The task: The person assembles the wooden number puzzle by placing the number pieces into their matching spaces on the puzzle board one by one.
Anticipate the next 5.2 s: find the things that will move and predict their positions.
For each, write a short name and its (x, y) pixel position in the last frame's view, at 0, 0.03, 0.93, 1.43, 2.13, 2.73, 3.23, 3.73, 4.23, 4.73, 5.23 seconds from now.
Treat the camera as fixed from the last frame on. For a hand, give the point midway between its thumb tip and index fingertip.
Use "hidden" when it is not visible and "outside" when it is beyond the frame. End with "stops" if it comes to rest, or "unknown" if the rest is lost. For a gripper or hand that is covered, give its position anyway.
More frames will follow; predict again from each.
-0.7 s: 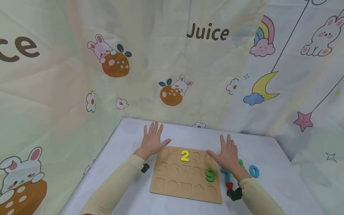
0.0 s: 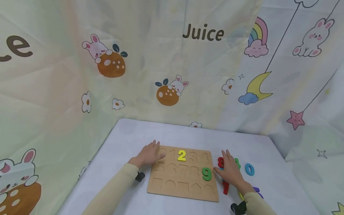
red number 8 piece: (221, 162) (221, 162) (221, 162) (221, 162) (220, 160) (220, 160) (219, 159) (209, 161) (199, 167) (197, 172) (194, 173)
left hand: (162, 149) (162, 149) (159, 155) (156, 158) stops
right hand: (220, 160) (220, 161) (223, 164) (224, 164) (222, 163) (221, 161) (220, 160) (210, 160) (200, 167) (196, 176) (194, 177)

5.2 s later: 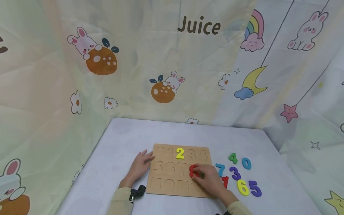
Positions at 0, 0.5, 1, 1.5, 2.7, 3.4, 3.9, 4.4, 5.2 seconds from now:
blue number 7 piece: (220, 169) (220, 169) (220, 169) (220, 169) (220, 169) (219, 169) (214, 166) (202, 168) (187, 169)
right hand: (193, 175) (192, 175) (192, 174) (198, 172) (222, 172) (221, 173) (215, 170) (202, 173) (187, 173)

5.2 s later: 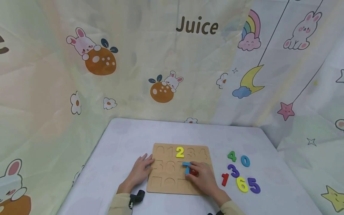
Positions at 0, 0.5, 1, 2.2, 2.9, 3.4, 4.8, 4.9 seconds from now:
red number 1 piece: (225, 179) (225, 179) (225, 179) (225, 179) (225, 179) (224, 179) (222, 171) (218, 171)
right hand: (187, 172) (184, 172) (183, 172) (187, 171) (216, 173) (227, 182) (223, 174) (219, 173)

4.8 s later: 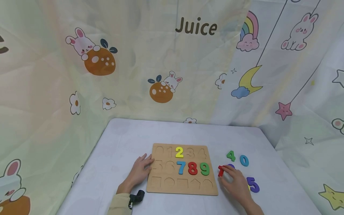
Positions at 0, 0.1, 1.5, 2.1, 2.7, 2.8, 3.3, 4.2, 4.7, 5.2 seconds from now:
red number 1 piece: (221, 171) (218, 170) (192, 162) (184, 161) (180, 159) (179, 159) (174, 158) (172, 154) (170, 152) (170, 151)
right hand: (222, 174) (219, 172) (193, 164) (185, 162) (180, 160) (179, 160) (174, 161) (171, 158) stops

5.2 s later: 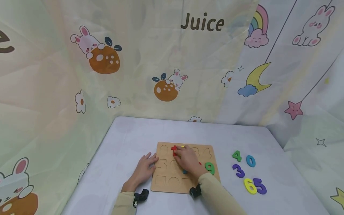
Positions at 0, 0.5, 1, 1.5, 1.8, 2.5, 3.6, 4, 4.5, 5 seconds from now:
right hand: (175, 155) (175, 156) (190, 156) (208, 161) (218, 162) (234, 170) (240, 175) (240, 174) (238, 174) (235, 173)

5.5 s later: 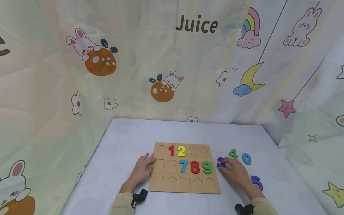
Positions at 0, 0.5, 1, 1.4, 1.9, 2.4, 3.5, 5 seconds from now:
purple number 3 piece: (221, 162) (214, 158) (207, 156) (204, 155) (200, 154) (196, 153) (192, 151) (193, 152)
right hand: (223, 166) (215, 163) (208, 162) (204, 160) (200, 159) (196, 158) (193, 156) (231, 158)

